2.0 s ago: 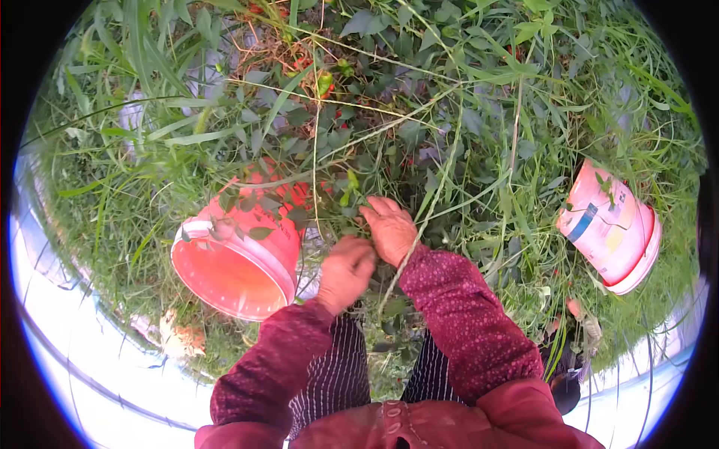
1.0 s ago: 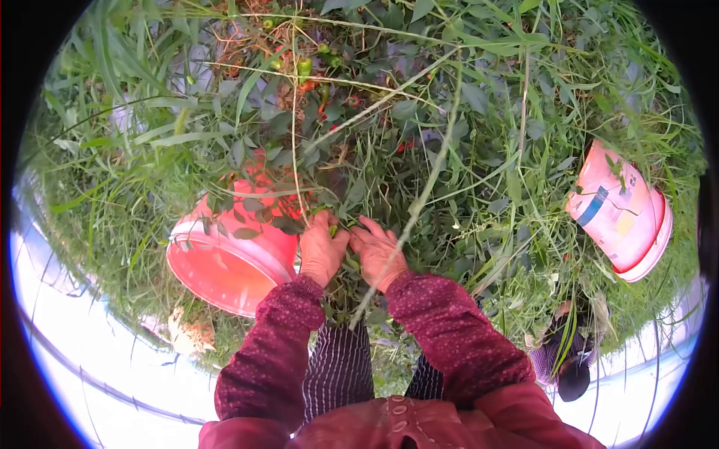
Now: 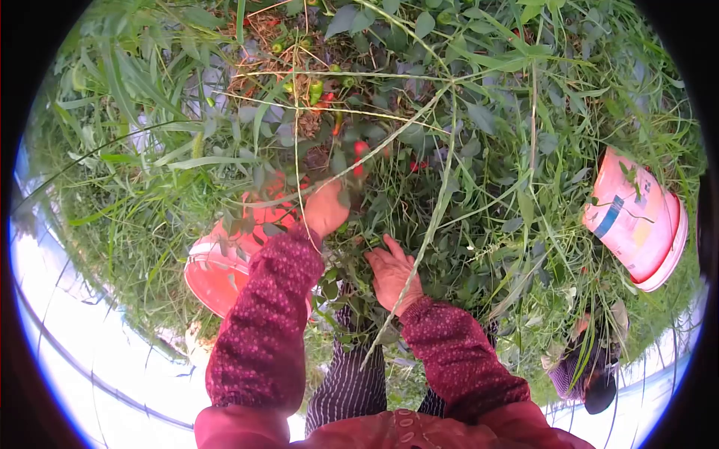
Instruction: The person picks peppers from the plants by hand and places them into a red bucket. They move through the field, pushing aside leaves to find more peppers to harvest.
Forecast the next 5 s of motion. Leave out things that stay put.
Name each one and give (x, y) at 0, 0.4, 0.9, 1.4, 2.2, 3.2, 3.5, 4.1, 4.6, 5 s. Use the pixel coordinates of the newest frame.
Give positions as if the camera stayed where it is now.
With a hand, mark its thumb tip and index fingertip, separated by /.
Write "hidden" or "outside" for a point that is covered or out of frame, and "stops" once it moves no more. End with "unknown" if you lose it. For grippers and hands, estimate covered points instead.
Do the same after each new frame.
red pepper: hidden (399, 210) (352, 253) (346, 268) (337, 266) (337, 283) hidden hidden hidden hidden
red pepper: (359, 150) (359, 150) (359, 150) (335, 231) (360, 209) hidden hidden hidden hidden hidden
leafy pepper plant: (354, 260) (361, 247) (353, 271) (352, 280) (352, 260) (334, 261) (329, 267) (336, 272) (334, 273) (339, 267)
left hand: (343, 201)/(343, 176) (339, 227)/(350, 209) (298, 216)/(300, 183) (349, 246)/(330, 236) (346, 269)/(343, 265) (330, 292)/(330, 278) (271, 312)/(265, 300) (354, 211)/(342, 206) (352, 180)/(354, 172) (340, 164)/(339, 160)
right hand: (382, 275)/(371, 253) (375, 247)/(378, 226) (358, 259)/(354, 246) (354, 271)/(351, 253) (352, 255)/(350, 222) (339, 267)/(333, 254) (339, 271)/(334, 264) (344, 276)/(335, 266) (348, 276)/(338, 262) (352, 279)/(339, 259)

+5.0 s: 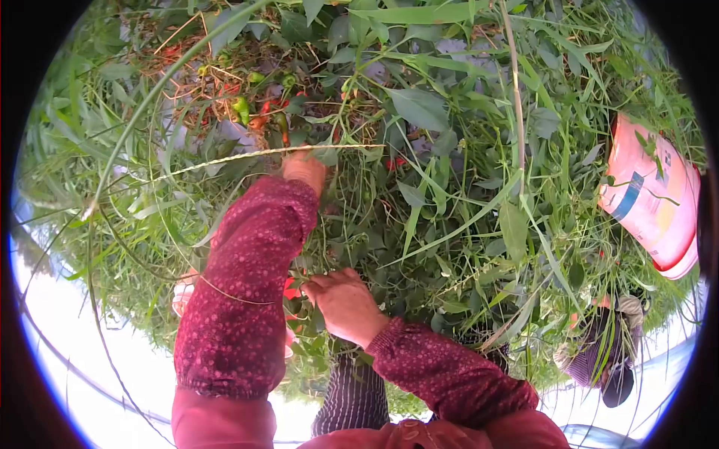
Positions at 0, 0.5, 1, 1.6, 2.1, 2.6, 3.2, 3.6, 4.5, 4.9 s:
green pepper: hidden hidden hidden hidden (313, 184) (306, 249) (245, 268) (280, 278) (238, 319) (294, 321)
leafy pepper plant: (312, 294) (304, 297) (306, 301) (310, 295) (307, 299) (320, 290) (319, 276) (316, 288) (285, 299) (314, 281)
left hand: (308, 175)/(308, 170) (297, 191)/(304, 166) (328, 213)/(329, 193) (325, 150)/(329, 144) (306, 199)/(303, 179) (304, 261)/(303, 237) (272, 280)/(265, 271) (296, 285)/(289, 276) (255, 322)/(248, 315) (308, 322)/(294, 310)
right hand: (328, 305)/(312, 285) (322, 302)/(312, 284) (322, 303)/(313, 288) (324, 302)/(318, 288) (321, 303)/(308, 278) (316, 269)/(306, 225) (320, 265)/(321, 246) (299, 298)/(293, 260) (293, 307)/(287, 280) (320, 296)/(319, 291)

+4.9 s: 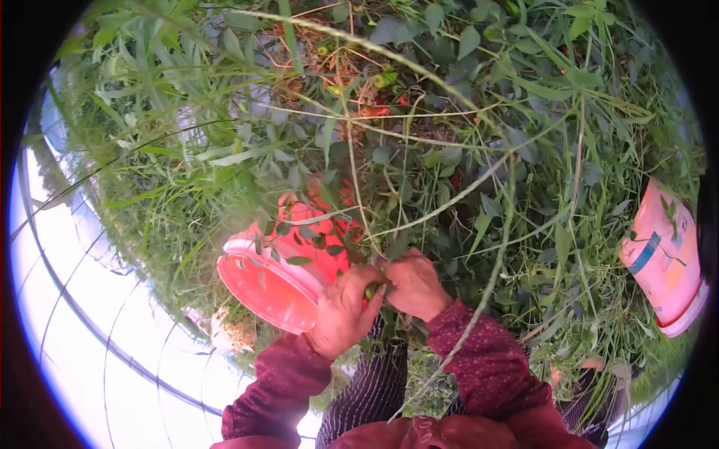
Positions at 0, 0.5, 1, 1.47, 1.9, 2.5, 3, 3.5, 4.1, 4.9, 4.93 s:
left hand: (382, 294)/(377, 279) (286, 305)/(282, 289) (336, 184)/(329, 173) (401, 273)/(406, 237) (359, 236)/(369, 221) (375, 137)/(372, 130) (365, 119)/(367, 116) (351, 134)/(360, 123) (348, 166)/(347, 150) (375, 119)/(373, 111) (373, 121)/(372, 112)
right hand: (386, 278)/(386, 273) (389, 261)/(400, 259) (415, 256)/(402, 225) (425, 238)/(416, 206) (410, 266)/(401, 246) (406, 262)/(401, 244) (402, 262)/(400, 243) stops

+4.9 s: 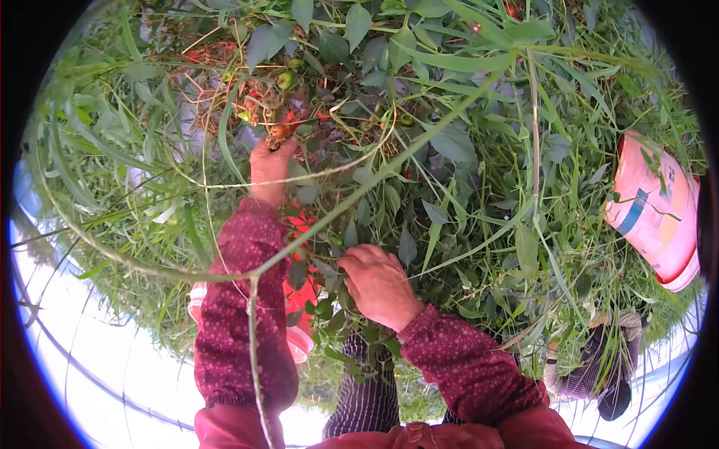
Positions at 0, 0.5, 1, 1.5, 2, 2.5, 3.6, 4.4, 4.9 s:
leafy pepper plant: (334, 278) (335, 281) (336, 280) (335, 280) (335, 280) hidden (336, 275) (348, 289) (349, 294)
left hand: (297, 138)/(295, 128) (304, 138)/(305, 127) (287, 139)/(289, 128) (289, 143)/(287, 137) (260, 158)/(265, 156) (267, 169)/(269, 160) (302, 154)/(292, 143) (338, 278)/(339, 261) (351, 285)/(343, 278)

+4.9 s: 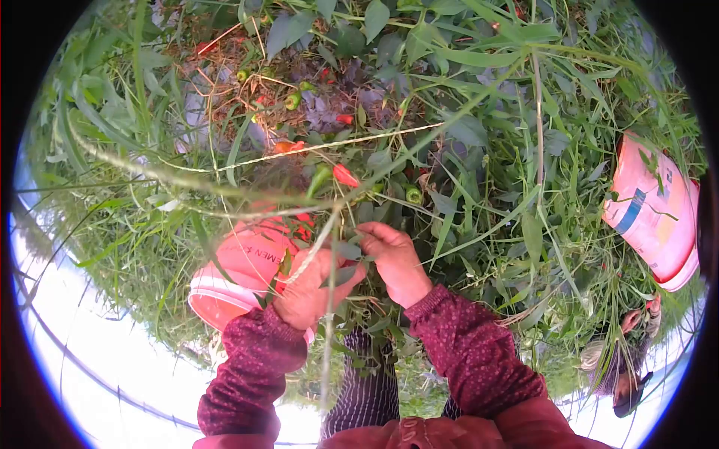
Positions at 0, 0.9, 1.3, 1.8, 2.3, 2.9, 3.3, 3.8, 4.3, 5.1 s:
pepper sprig with red and green peppers: (339, 177) (344, 159) (352, 167) hidden hidden hidden hidden hidden hidden hidden
leafy pepper plant: (359, 286) (359, 286) (359, 286) (340, 252) (329, 268) (338, 299) (339, 296) (360, 284) (329, 296) (348, 289)
left hand: (358, 273)/(350, 265) (235, 149)/(212, 92) (319, 173)/(318, 161) (361, 286)/(356, 267) (250, 343)/(247, 333) (371, 237)/(381, 217) (371, 203)/(374, 195) (365, 192)/(363, 180) (344, 205)/(341, 189) (343, 283)/(338, 267)
right hand: (357, 235)/(349, 231) (357, 236)/(350, 229) (357, 235)/(351, 229) (345, 239)/(334, 240) (339, 262)/(333, 253) (330, 318)/(317, 301) (329, 323)/(320, 313) (328, 315)/(316, 306) (331, 315)/(321, 297) (345, 281)/(332, 252)

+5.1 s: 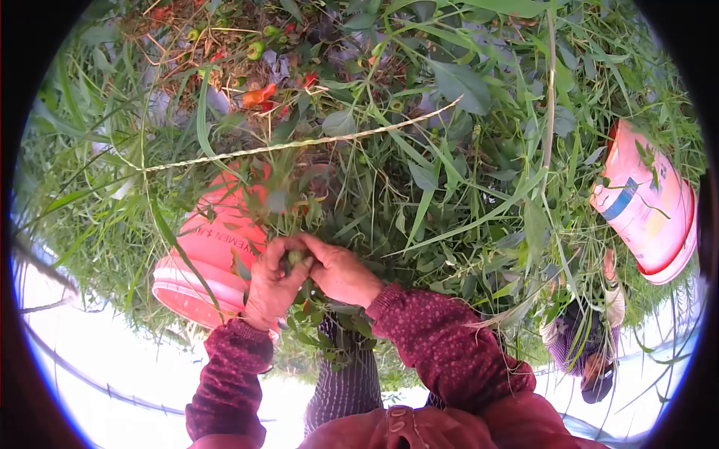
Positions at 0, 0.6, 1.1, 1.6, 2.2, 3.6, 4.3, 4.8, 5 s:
leafy pepper plant: (309, 286) (311, 305) (338, 310) (387, 266) (387, 266) (387, 266) (387, 266) hidden hidden
left hand: (308, 268)/(301, 251) (347, 195)/(361, 176) (325, 214)/(328, 212) (340, 204)/(341, 198) (379, 122)/(383, 101) (373, 56)/(381, 48) unknown
right hand: (311, 266)/(295, 234) (309, 288)/(307, 272) (312, 287)/(314, 281) (523, 141)/(499, 120) (534, 141)/(506, 122) (491, 130)/(463, 115) (555, 161)/(552, 141) (450, 191)/(449, 157) (369, 202)/(381, 175)

